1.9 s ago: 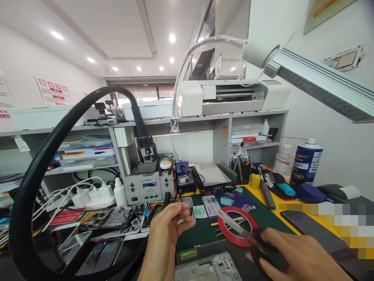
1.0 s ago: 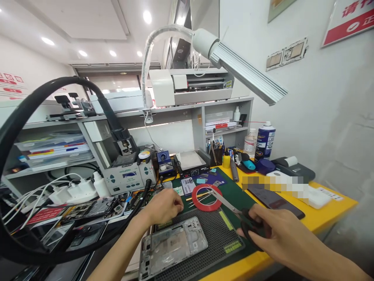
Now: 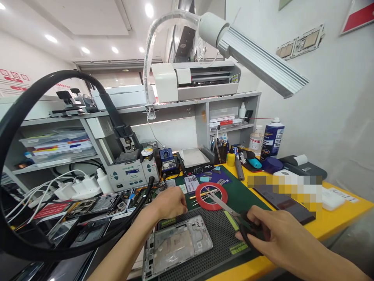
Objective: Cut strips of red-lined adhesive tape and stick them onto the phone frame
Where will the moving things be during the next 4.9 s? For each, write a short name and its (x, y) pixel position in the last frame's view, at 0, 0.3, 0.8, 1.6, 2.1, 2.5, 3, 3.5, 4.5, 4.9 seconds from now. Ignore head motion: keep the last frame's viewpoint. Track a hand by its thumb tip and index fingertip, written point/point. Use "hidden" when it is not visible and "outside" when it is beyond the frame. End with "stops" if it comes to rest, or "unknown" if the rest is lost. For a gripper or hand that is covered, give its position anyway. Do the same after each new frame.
black-handled scissors: (238, 219) (237, 218) (227, 218) (225, 219) (232, 209) (227, 208) hidden hidden hidden hidden
small strip of red-lined tape: hidden (184, 194) (192, 205) (192, 206) (191, 202) (191, 199) (186, 196) (189, 199) stops
left hand: (189, 210)/(187, 206) (187, 197)/(183, 199) (192, 199)/(194, 208) (192, 202)/(194, 207) (191, 199)/(192, 206) (194, 198)/(190, 205) (186, 196)/(185, 203) (188, 199)/(188, 207) stops
right hand: (241, 228)/(255, 231) (244, 228)/(252, 229) (240, 224)/(241, 224) (239, 228)/(243, 227) (246, 214)/(249, 211) (238, 214)/(238, 208) (187, 198)/(188, 201) (191, 201)/(194, 204) stops

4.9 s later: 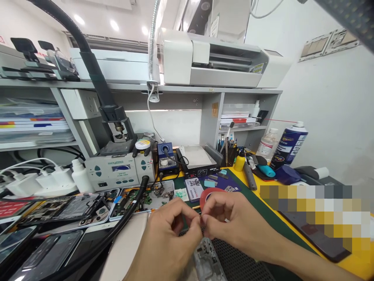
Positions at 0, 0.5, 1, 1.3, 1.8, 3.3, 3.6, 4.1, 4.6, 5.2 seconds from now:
small strip of red-lined tape: (201, 220) (199, 210) (193, 210) (194, 212) (193, 211) (201, 221) (202, 224) (205, 227) (204, 227) hidden
left hand: (197, 218)/(200, 231) (197, 205)/(196, 220) (192, 201)/(193, 215) (193, 204)/(194, 215) (194, 205)/(196, 215) (188, 234)/(199, 233) (189, 237)/(202, 238) (189, 236)/(204, 239) (190, 232)/(203, 234) (172, 203)/(176, 208)
right hand: (204, 223)/(208, 227) (203, 215)/(205, 218) (224, 209)/(222, 214) (225, 215)/(223, 220) (227, 216)/(229, 224) (204, 226)/(200, 225) (206, 226)/(205, 231) (216, 232)/(213, 236) (215, 230)/(213, 238) (212, 220)/(216, 227)

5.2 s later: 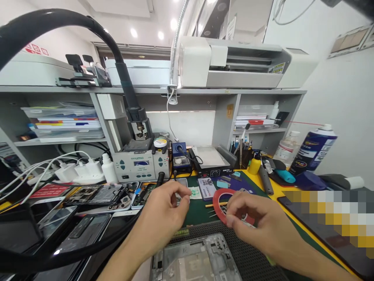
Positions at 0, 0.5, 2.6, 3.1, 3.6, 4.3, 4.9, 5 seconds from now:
small strip of red-lined tape: hidden hidden (223, 220) (225, 223) (227, 227) (218, 210) (220, 213) (220, 213)
left hand: (189, 198)/(192, 203) (186, 223)/(189, 229) (228, 215)/(222, 226) unknown
right hand: (227, 217)/(232, 225) (221, 209)/(227, 217) (224, 224)/(222, 205) (229, 231)/(221, 207) (229, 228)/(220, 206) (223, 206)/(220, 219) (221, 211)/(223, 220) (220, 211)/(223, 221)

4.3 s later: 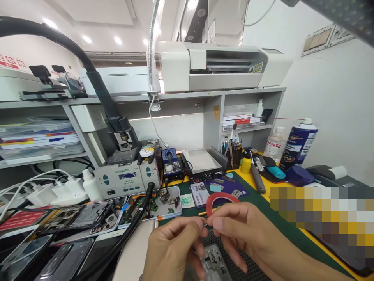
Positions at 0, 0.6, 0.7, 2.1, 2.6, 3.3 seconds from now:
left hand: (202, 218)/(208, 228) (206, 220)/(210, 229) (205, 220)/(210, 231) (203, 220)/(205, 241) (204, 221)/(210, 241) (208, 224)/(210, 239)
right hand: (210, 218)/(209, 232) (208, 224)/(212, 233) (207, 224)/(213, 234) (205, 227)/(214, 233) (206, 221)/(213, 233) (207, 223)/(214, 232)

